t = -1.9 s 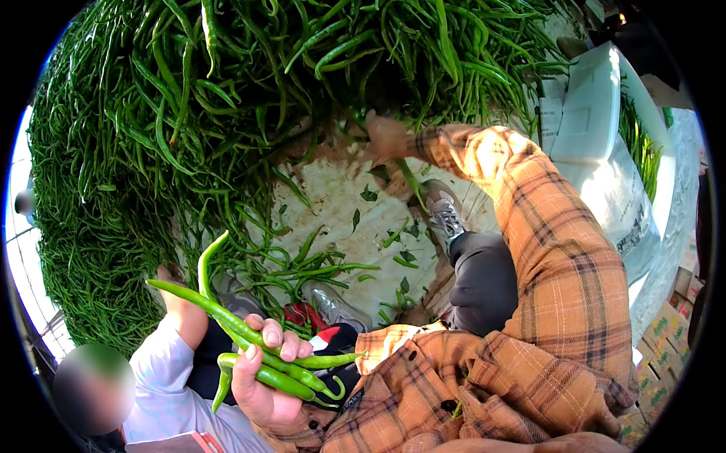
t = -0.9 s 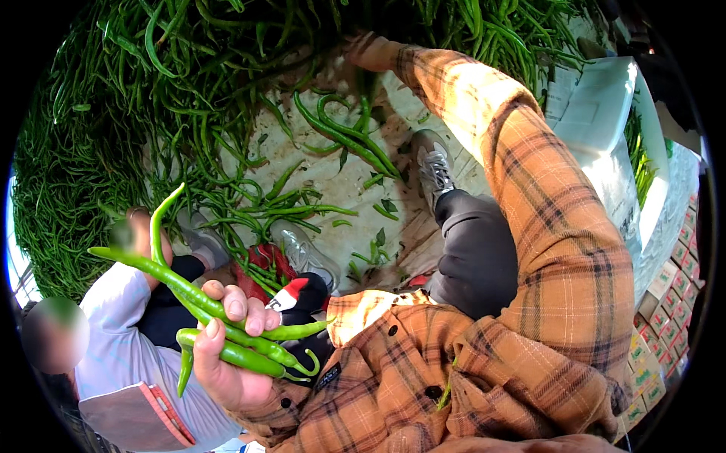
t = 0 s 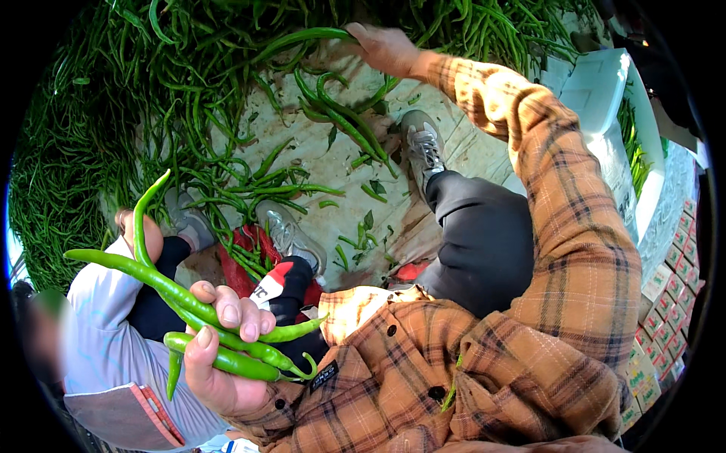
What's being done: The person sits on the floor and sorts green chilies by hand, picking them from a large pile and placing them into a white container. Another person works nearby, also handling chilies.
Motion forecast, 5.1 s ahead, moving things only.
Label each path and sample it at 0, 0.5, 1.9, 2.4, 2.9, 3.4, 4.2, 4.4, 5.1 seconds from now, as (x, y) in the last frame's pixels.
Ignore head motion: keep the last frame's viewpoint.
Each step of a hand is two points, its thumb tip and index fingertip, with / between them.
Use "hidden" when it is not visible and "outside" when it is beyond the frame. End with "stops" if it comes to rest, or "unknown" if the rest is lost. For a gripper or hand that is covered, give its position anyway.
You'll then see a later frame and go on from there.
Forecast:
bunch of curved green chilies: (204, 323) (207, 299) (250, 251) (235, 265) (236, 265) (231, 266) (232, 236) (217, 256) (223, 259)
long arched green chili: (302, 36) (335, 102) (222, 178) (312, 127) (340, 116) (325, 123) (314, 106) stops
left hand: (206, 337)/(203, 284) (210, 313)/(212, 262) (262, 235)/(264, 226) (224, 242)/(229, 235) (230, 250)/(234, 240) (230, 256)/(235, 245) (238, 239)/(241, 224) (225, 251)/(227, 236) (233, 256)/(235, 242)
right hand: (355, 53)/(351, 38) (365, 133)/(369, 122) (288, 214)/(298, 213) (362, 138)/(369, 126) (390, 106)/(381, 96) (383, 129)/(373, 116) (374, 44)/(384, 44) (359, 48)/(368, 41) (364, 98)/(370, 88)

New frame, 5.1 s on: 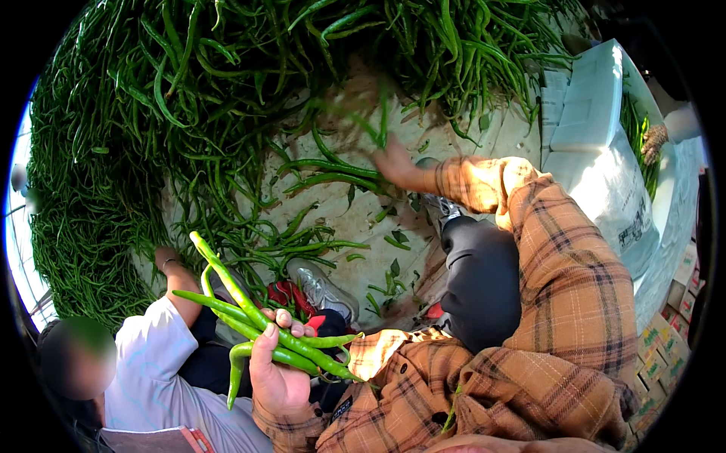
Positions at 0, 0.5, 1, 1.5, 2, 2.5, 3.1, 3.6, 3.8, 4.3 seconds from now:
bunch of curved green chilies: (263, 331) (262, 328) (248, 307) (244, 312) (255, 326) (253, 326) (251, 324) (247, 313) (247, 311) (247, 322)
left hand: (271, 329)/(272, 316) (269, 330)/(269, 315) (262, 314)/(263, 299) (257, 318)/(258, 302) (266, 327)/(266, 313) (266, 329)/(265, 314) (264, 331)/(263, 313) (260, 318)/(259, 301) (261, 316)/(261, 299) (263, 329)/(263, 311)
right hand: (375, 153)/(380, 141) (366, 182)/(363, 162) (333, 72)/(340, 69) (359, 138)/(365, 144) (369, 181)/(370, 172) (327, 137)/(333, 132) (363, 190)/(359, 179) (314, 121)/(305, 115) (328, 109)/(323, 108) (368, 180)/(358, 175)

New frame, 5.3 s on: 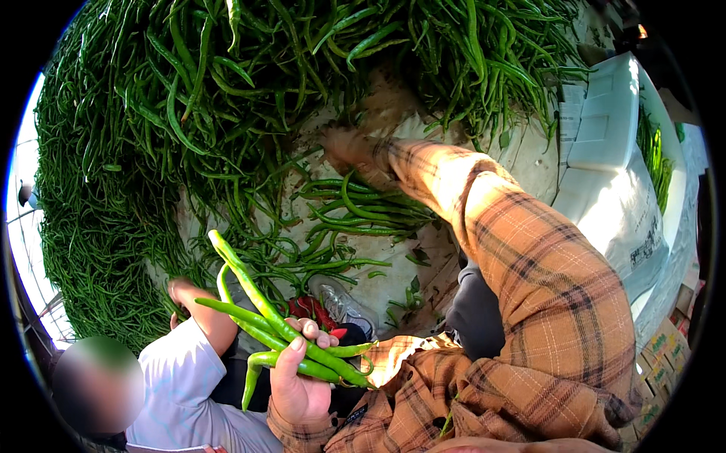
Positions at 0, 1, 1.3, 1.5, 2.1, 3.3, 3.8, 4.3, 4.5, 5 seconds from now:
bunch of curved green chilies: (284, 340) (290, 354) (288, 351) (286, 349) (295, 361) (295, 376) (296, 379) (293, 381) (292, 378) (305, 410)
bundle of straight green chilies: (363, 206) (363, 206) (363, 206) (363, 206) (363, 206) (347, 218) (347, 210) (359, 203) (371, 213) (511, 207)
slender green chili: hidden hidden hidden (394, 110) (395, 203) hidden hidden hidden hidden hidden
left hand: (300, 343)/(298, 329) (310, 359)/(304, 342) unknown
right hand: (336, 148)/(318, 134) (377, 146)/(357, 135) (402, 107)/(407, 104) (392, 140)/(396, 135) (378, 228)/(376, 222) (379, 228)/(361, 186) (390, 215)/(371, 181) (380, 213)/(376, 194) (387, 201)/(377, 206) (471, 192)/(458, 139)

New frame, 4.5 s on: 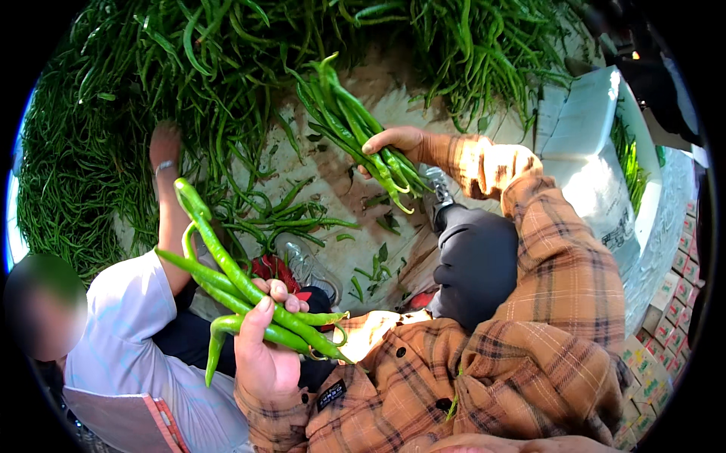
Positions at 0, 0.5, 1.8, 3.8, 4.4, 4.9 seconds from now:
bunch of curved green chilies: (252, 304) (264, 339) (267, 248) (228, 255) (268, 242) (330, 252)
bundle of straight green chilies: (357, 134) (476, 82) (592, 339) (601, 395) (601, 395) hidden
hooked green chili: hidden hidden hidden hidden (583, 312) (607, 321)
left hand: (267, 304)/(264, 286) (268, 325)/(270, 309) (278, 213)/(278, 214) (231, 218)/(233, 220) (280, 210)/(281, 214) (343, 268)/(361, 224)
right hand: (367, 151)/(355, 158) (452, 129)/(442, 84) (564, 318)/(580, 290) (602, 266)/(605, 251) (617, 307)/(613, 304) (635, 308)/(631, 296)

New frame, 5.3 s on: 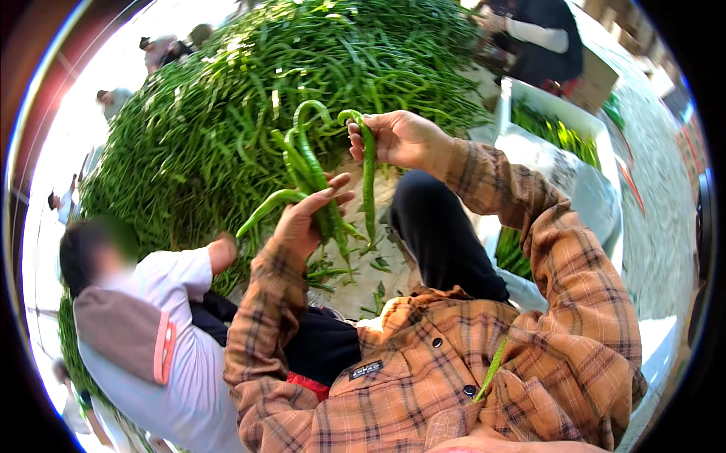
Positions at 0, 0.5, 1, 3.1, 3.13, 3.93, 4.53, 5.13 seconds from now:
bunch of curved green chilies: (312, 187) (249, 233) (156, 423) outside outside outside hidden hidden
hooked green chili: (369, 164) (249, 205) hidden hidden hidden hidden hidden hidden
left hand: (327, 193)/(333, 175) (262, 228)/(266, 219) (188, 421)/(168, 403) (417, 432)/(397, 435) (419, 434)/(398, 436) outside (423, 438)/(404, 446) (423, 439)/(404, 446)
right hand: (365, 117)/(354, 123) (296, 146)/(300, 154) (305, 237)/(302, 238) (373, 187)/(371, 187) (373, 187)/(370, 187) (366, 184)/(363, 186) (369, 182)/(369, 181) (370, 182)/(370, 181)

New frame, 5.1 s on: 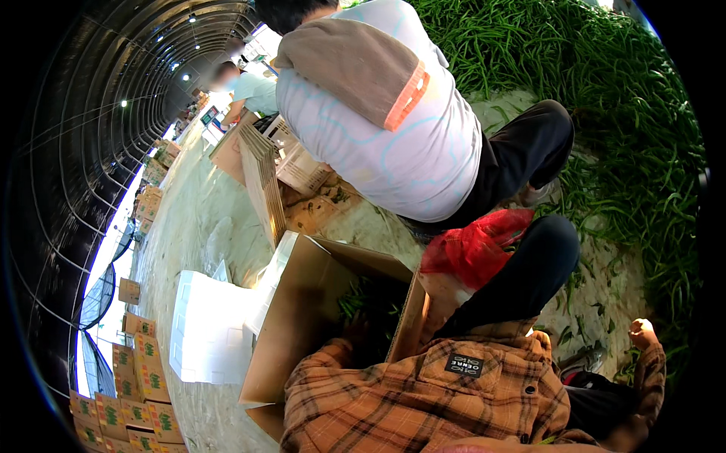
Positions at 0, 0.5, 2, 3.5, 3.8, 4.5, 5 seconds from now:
small handful of green chilies: hidden hidden hidden (637, 334) (601, 297) (589, 293) (591, 309)
left hand: (374, 335)/(372, 315) (363, 336)/(365, 315) (603, 330)/(619, 331) (610, 301)/(624, 303) (613, 302)/(626, 302) (584, 284)/(581, 285) (597, 304)/(594, 312)
right hand: (631, 332)/(632, 332) (633, 335)/(635, 335) (613, 349)/(615, 354) (617, 339)/(618, 345) (591, 317)/(599, 321) (602, 308)/(600, 305) (599, 313)/(595, 311)

